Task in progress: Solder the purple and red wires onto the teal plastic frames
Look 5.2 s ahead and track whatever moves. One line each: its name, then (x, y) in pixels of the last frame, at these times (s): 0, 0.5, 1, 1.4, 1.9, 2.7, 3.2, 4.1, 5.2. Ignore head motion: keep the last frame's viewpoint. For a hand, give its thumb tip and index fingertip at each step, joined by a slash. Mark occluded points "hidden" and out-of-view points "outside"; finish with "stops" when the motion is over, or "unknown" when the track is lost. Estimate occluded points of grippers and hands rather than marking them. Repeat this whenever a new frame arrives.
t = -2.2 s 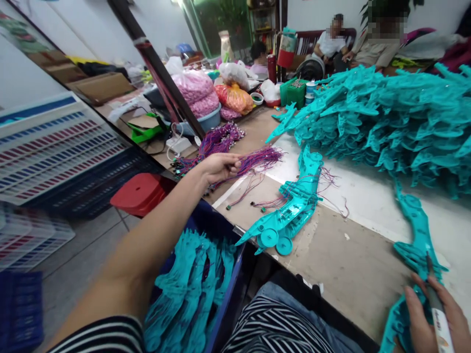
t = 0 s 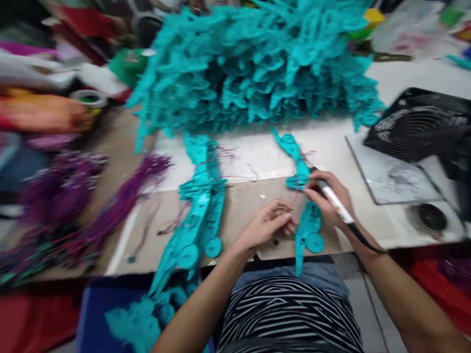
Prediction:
white soldering iron: (335, 203) (342, 225) (406, 269) (400, 272) (385, 279) (383, 275) (354, 234) (374, 244) (382, 270)
purple and red wire with small board: (293, 201) (308, 194) (307, 180) stops
left hand: (300, 214)/(297, 210) (310, 207)/(310, 211) (315, 203)/(313, 206) (314, 206)/(311, 209) (313, 212)/(308, 215) (312, 211)/(307, 216) (312, 212)/(307, 216) (314, 203)/(312, 207) (314, 204)/(312, 207)
right hand: (308, 191)/(311, 179) (312, 204)/(314, 195) (359, 230)/(352, 227) (353, 234)/(347, 230) (343, 243)/(339, 239) (348, 247)/(345, 233) (327, 210)/(325, 199) (347, 220)/(344, 203) (348, 235)/(343, 229)

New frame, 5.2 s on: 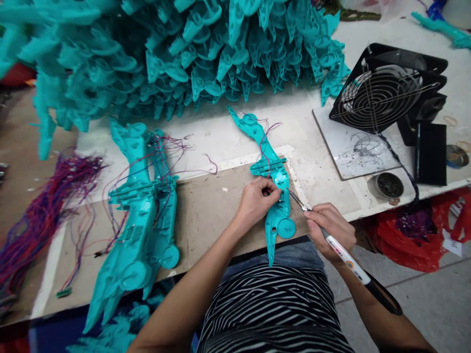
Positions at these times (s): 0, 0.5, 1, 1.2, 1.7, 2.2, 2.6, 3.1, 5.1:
white soldering iron: (340, 251) (341, 238) (341, 254) (341, 255) (343, 257) (347, 250) (356, 255) (363, 249) hidden
teal plastic frame: (278, 180) (278, 180) (278, 180) (278, 180) (278, 180) (278, 180) (278, 180) (262, 187) hidden
stack of wired teal frames: (141, 216) (141, 216) (141, 216) (141, 216) (141, 216) (141, 216) (141, 216) (141, 216) outside
left hand: (278, 191)/(275, 195) (277, 191)/(276, 195) (278, 191)/(276, 196) (278, 191)/(277, 195) (278, 191)/(277, 195) (277, 192)/(276, 196) (278, 191)/(276, 190) (273, 223)/(263, 185) outside
right hand: (309, 219)/(302, 216) (319, 211)/(315, 196) (310, 220)/(303, 211) (310, 222)/(300, 216) (312, 222)/(302, 215) (319, 217)/(314, 208) (329, 216)/(322, 209) (337, 214)/(329, 206) unknown

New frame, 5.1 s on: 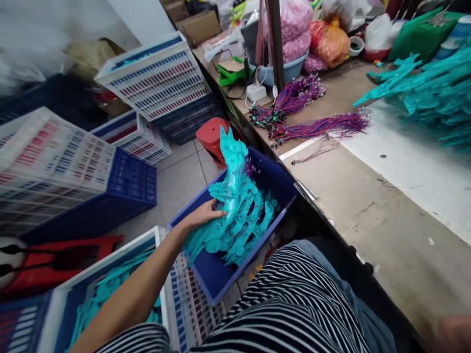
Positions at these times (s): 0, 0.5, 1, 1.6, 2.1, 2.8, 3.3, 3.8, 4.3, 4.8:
stack of wired teal frames: (230, 196) (235, 214) hidden hidden hidden hidden hidden hidden hidden hidden
teal plastic frame: hidden hidden hidden hidden hidden hidden outside (417, 227) (374, 206) (362, 195)
teal plastic frame: hidden hidden hidden hidden hidden hidden outside (448, 251) (420, 261) (430, 261)
teal plastic frame: hidden hidden hidden hidden hidden hidden outside outside (457, 304) (455, 289)
left hand: (232, 213)/(233, 200) (257, 249)/(255, 241) (354, 169)/(352, 165) unknown

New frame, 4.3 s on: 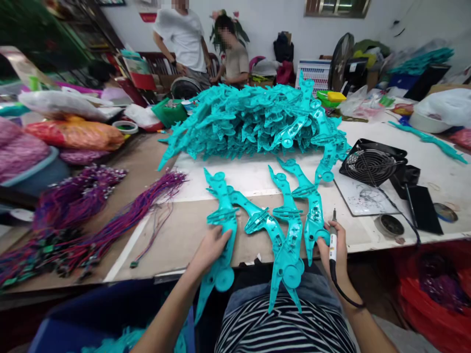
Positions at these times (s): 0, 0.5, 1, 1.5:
white soldering iron: (333, 245) (298, 231) (313, 207) (329, 165)
teal plastic frame: (266, 226) (268, 219) (263, 215) (255, 201)
teal plastic frame: (291, 224) (286, 218) (296, 211) (282, 201)
teal plastic frame: (312, 204) (309, 194) stops
left hand: (232, 227)/(227, 236) (220, 230)/(215, 233) (264, 234)/(267, 221) (218, 233)/(208, 220)
right hand: (319, 235)/(327, 221) (291, 224)/(290, 213) (302, 202)/(299, 192) (323, 162)/(331, 151)

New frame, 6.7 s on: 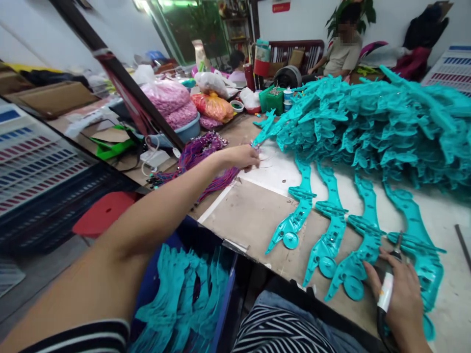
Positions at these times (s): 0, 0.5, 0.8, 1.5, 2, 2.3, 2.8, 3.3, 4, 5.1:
white soldering iron: (386, 289) (410, 302) (459, 319) (356, 228) (361, 209) (342, 202) (321, 208) (326, 224) (342, 262) (342, 265)
purple and red wire with small board: (263, 165) (284, 131) (260, 152) (310, 198) (285, 209) (280, 210) (295, 200) (300, 196) (304, 194) (304, 193)
left hand: (266, 146)/(264, 154) (276, 118)/(271, 131) (268, 133)/(260, 140) (317, 184)/(308, 193) (277, 219)/(289, 219) (277, 216)/(279, 223) (298, 215)/(297, 220) (301, 210)/(297, 212) stops
right hand: (364, 270)/(376, 255) (386, 267)/(400, 256) (424, 261)/(443, 248) (310, 216)/(336, 190) (318, 205)/(325, 194) (311, 198)/(312, 191) (300, 198)/(302, 191) (308, 207)/(309, 203) (320, 236)/(316, 227) (320, 237)/(315, 228)

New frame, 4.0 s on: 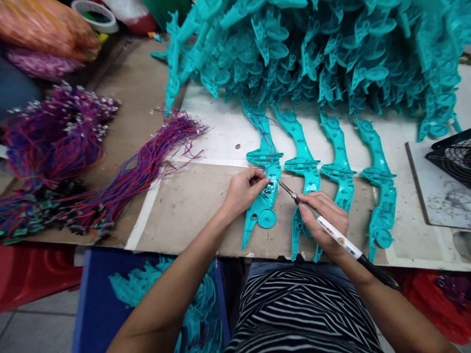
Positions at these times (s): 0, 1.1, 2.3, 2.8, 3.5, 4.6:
white soldering iron: (331, 231) (330, 233) (332, 237) (333, 237) (346, 237) (328, 248)
purple and red wire with small board: (268, 157) (268, 155) (267, 152) (267, 147) (265, 155) (267, 165)
left hand: (269, 180)/(266, 183) (268, 181)/(266, 183) (269, 181)/(265, 184) (269, 181)/(266, 184) (259, 172)/(258, 173) (260, 192)/(260, 195)
right hand: (300, 207)/(293, 199) (299, 208)/(292, 201) (301, 208)/(294, 201) (301, 208)/(295, 199) (313, 207)/(304, 199) (292, 219)/(283, 214)

